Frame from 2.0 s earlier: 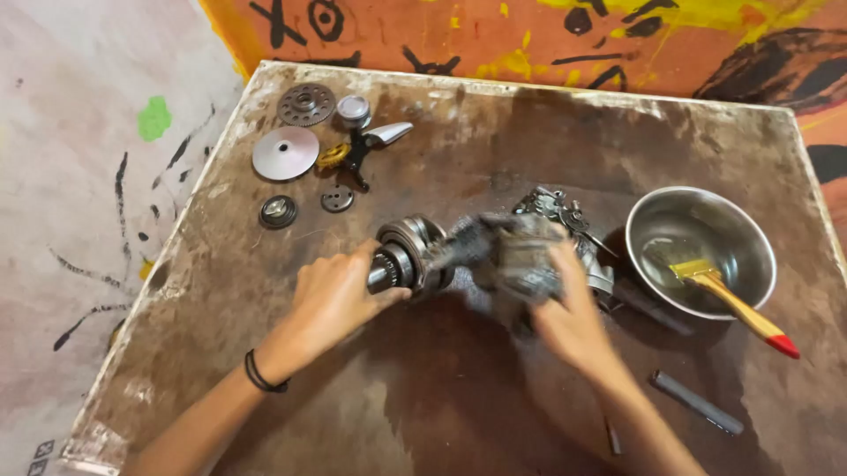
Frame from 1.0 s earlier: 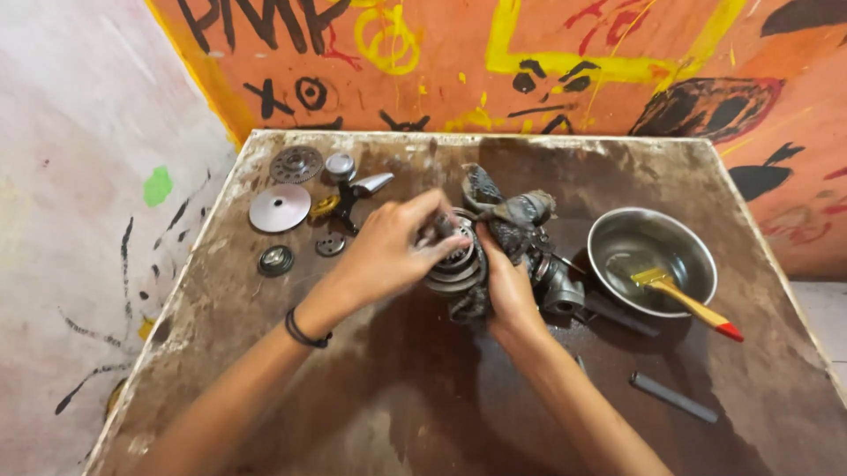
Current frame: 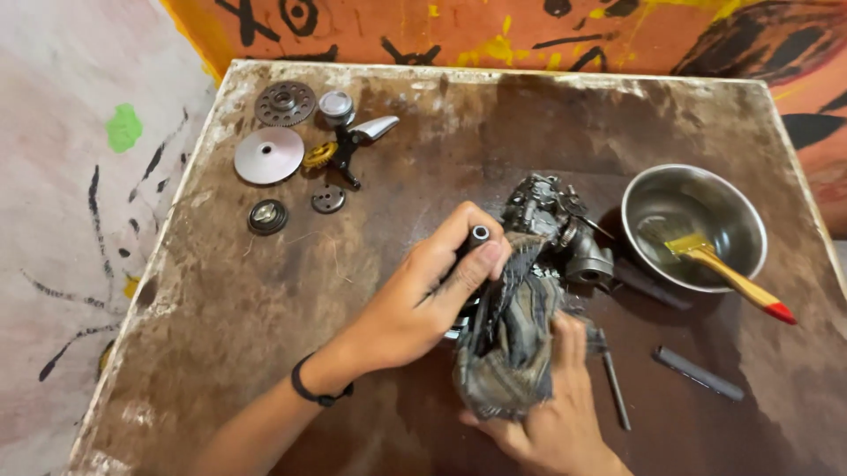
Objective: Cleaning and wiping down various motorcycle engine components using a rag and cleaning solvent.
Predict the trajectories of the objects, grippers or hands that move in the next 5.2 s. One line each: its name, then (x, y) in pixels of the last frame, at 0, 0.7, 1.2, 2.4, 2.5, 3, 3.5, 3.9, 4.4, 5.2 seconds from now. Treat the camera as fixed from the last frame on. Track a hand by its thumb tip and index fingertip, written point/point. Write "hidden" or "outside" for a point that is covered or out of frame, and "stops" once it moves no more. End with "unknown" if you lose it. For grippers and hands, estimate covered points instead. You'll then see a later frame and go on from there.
metal crankshaft with bearing and connecting rod: (470, 307) (461, 317) hidden (434, 312) (425, 326) (430, 345) (433, 311) (503, 302) (484, 272) (505, 300)
grey patterned rag: (510, 337) (495, 330) (492, 342) (496, 343) (491, 353) (436, 302) (476, 233) (506, 213) (485, 191) (549, 234)
left hand: (499, 253)/(494, 257) (485, 224)/(444, 297) (474, 212)/(472, 268) (450, 365)/(436, 251) (440, 379)/(435, 277) (445, 376)/(435, 298) (464, 343)/(451, 234) (494, 295)/(483, 244) (498, 290)/(488, 234) (500, 313)/(503, 243)
right hand: (467, 400)/(484, 353) (493, 332)/(493, 289) (486, 343)/(486, 310) (485, 372)/(480, 340) (485, 390)/(483, 353) (421, 371)/(421, 301) (474, 241)/(460, 220) (503, 192)/(492, 170) (478, 229)/(485, 198) (525, 300)/(520, 278)

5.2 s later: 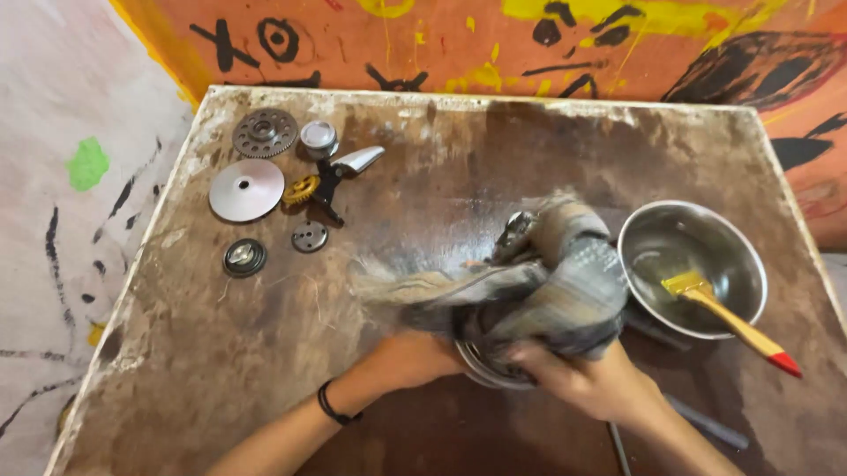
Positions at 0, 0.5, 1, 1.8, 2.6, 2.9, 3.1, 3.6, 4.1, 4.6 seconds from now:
metal crankshaft with bearing and connecting rod: (495, 350) (485, 335) (499, 327) (488, 328) (495, 318) (477, 333) (469, 329) (468, 346) (467, 329) (477, 360)
grey patterned rag: (536, 284) (513, 241) (654, 207) (522, 381) (513, 385) (664, 384) (764, 380) (538, 371) (529, 393) (540, 405)
left hand: (490, 363)/(490, 291) (503, 406)/(518, 339) (523, 396)/(502, 263) (519, 219)/(517, 275) (538, 217)/(539, 286) (552, 219)/(542, 287) (521, 215)/(527, 277) (569, 258)/(552, 300) (538, 236)/(519, 290) (577, 299)/(551, 339)
right hand: (515, 355)/(508, 331) (531, 268)/(538, 273) (654, 202)/(605, 178) (548, 403)/(534, 364) (548, 419)/(557, 359) (732, 332)/(733, 312) (742, 360)/(746, 336) (544, 395)/(523, 325) (555, 450)/(525, 348) (574, 419)/(524, 359)

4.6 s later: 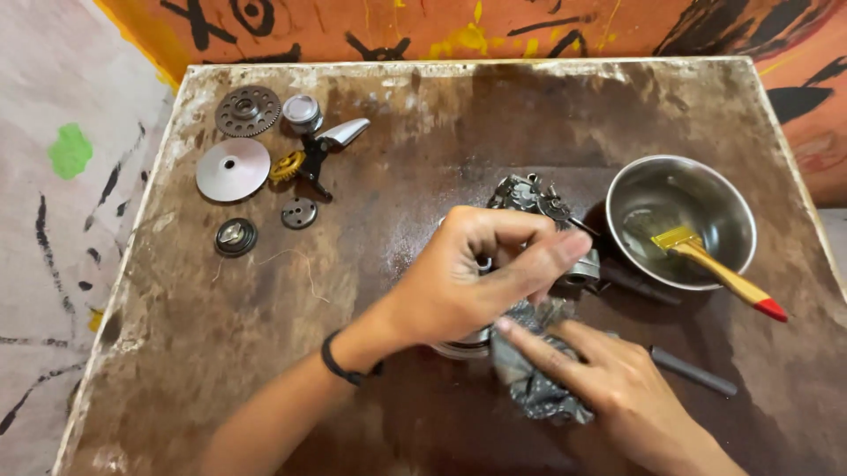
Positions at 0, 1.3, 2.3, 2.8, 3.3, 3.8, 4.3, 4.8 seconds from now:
metal crankshaft with bearing and connecting rod: (466, 320) (456, 324) (447, 334) (436, 333) (452, 321) (450, 331) (449, 334) (456, 330)
grey patterned rag: (536, 364) (551, 368) (547, 356) (543, 373) (534, 379) (681, 348) (579, 336) (574, 317)
left hand: (572, 252)/(544, 296) (524, 246)/(506, 297) (518, 244)/(509, 284) (476, 311)/(481, 332) (525, 262)/(522, 278) (525, 266)/(496, 305) (547, 275)/(520, 312) (571, 274)/(574, 296)
right hand: (571, 376)/(520, 319) (574, 392)/(503, 314) (569, 371)/(500, 299) (568, 403)/(513, 326) (552, 412)/(520, 327) (798, 369)/(702, 324) (536, 338)/(533, 308) (521, 325)/(532, 291)

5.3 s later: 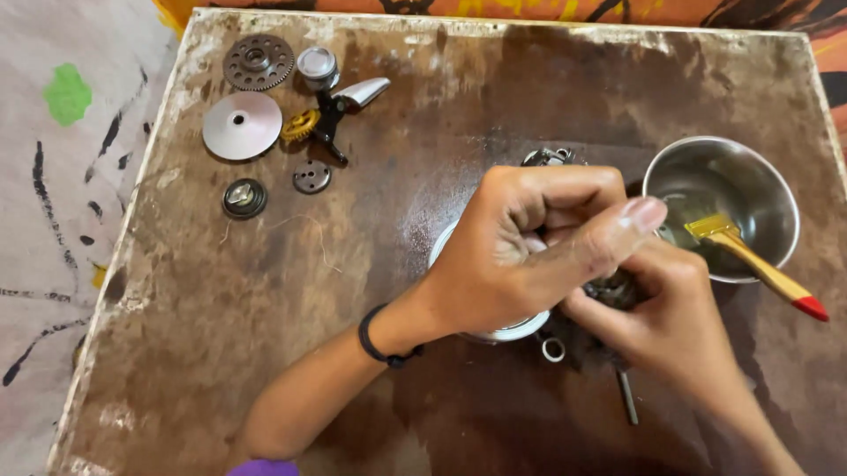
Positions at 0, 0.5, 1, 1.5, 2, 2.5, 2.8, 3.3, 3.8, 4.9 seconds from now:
metal crankshaft with bearing and connecting rod: (495, 297) (482, 290) (496, 303) (495, 318) (481, 296) (486, 282) (471, 288) (477, 307) (462, 302) (464, 321)
grey patterned rag: (609, 291) (542, 338) (601, 300) (589, 334) (556, 281) (566, 277) (543, 298) (575, 292) (541, 359) (555, 363)
left hand: (642, 220)/(589, 278) (624, 195)/(575, 256) (626, 235)/(584, 279) (614, 286)/(601, 292) (517, 167)/(543, 216) (547, 190)/(544, 247) (520, 212)/(516, 257) (518, 265)/(521, 293) (541, 299)/(539, 295) (543, 331)/(496, 337)
right hand: (559, 305)/(563, 269) (507, 365)/(503, 360) (562, 270)/(570, 242) (551, 366)/(545, 308) (525, 284)/(553, 277) (529, 266)/(550, 253) (529, 343)/(515, 300) (526, 293)/(545, 252) (527, 361)/(510, 326) (551, 336)/(538, 306)

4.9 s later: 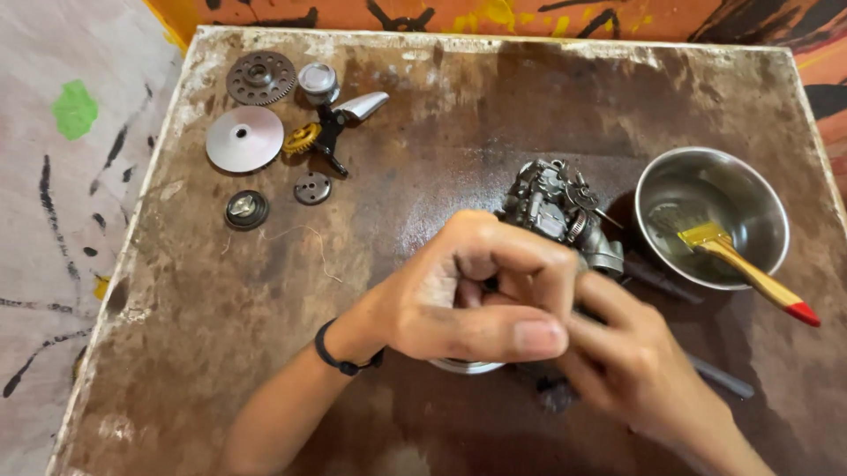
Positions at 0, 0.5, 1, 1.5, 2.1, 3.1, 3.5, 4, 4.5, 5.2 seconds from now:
metal crankshaft with bearing and connecting rod: (466, 328) (472, 313) (456, 317) (456, 317) (447, 324) (447, 312) (453, 300) (450, 309) (450, 308) (483, 330)
grey patterned rag: (556, 370) (532, 389) (515, 319) (530, 341) (522, 363) (507, 330) (536, 307) (550, 291) (561, 285) (483, 289)
left hand: (543, 338)/(498, 344) (561, 291)/(546, 276) (516, 227)/(512, 255) (531, 248)/(511, 285) (514, 279)/(499, 307) (506, 258)/(499, 295) (512, 225)/(500, 277) (484, 240)/(490, 283) (445, 242)/(489, 290) (520, 412)/(592, 359)
right hand: (551, 343)/(539, 314) (523, 371)/(512, 340) (514, 343)/(488, 326) (529, 317)/(513, 293) (514, 334)/(500, 312) (502, 360)/(482, 338) (534, 307)/(520, 283) (523, 313)/(502, 291) (562, 274)/(547, 250) (462, 339)/(507, 275)

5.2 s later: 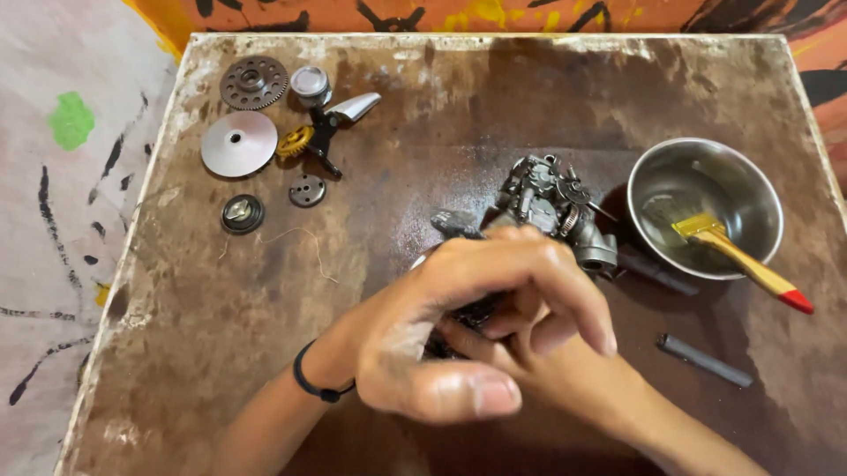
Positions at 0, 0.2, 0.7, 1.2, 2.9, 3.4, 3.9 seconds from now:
metal crankshaft with bearing and connecting rod: (457, 324) (470, 322) (447, 314) (422, 306) (440, 310) (410, 302) (396, 295)
grey patterned rag: (470, 284) (491, 258) (555, 313) (500, 288) (623, 272) hidden hidden
left hand: (491, 403)/(565, 351) (576, 385)/(599, 354) (464, 260)/(479, 277) (491, 211)/(478, 256) (524, 283)/(480, 309) (468, 313)/(447, 323) (470, 276)/(453, 281)
right hand: (451, 335)/(493, 270) (477, 327)/(499, 283) (545, 285)/(545, 268) (495, 358)/(491, 289) (626, 284)/(596, 253) unknown

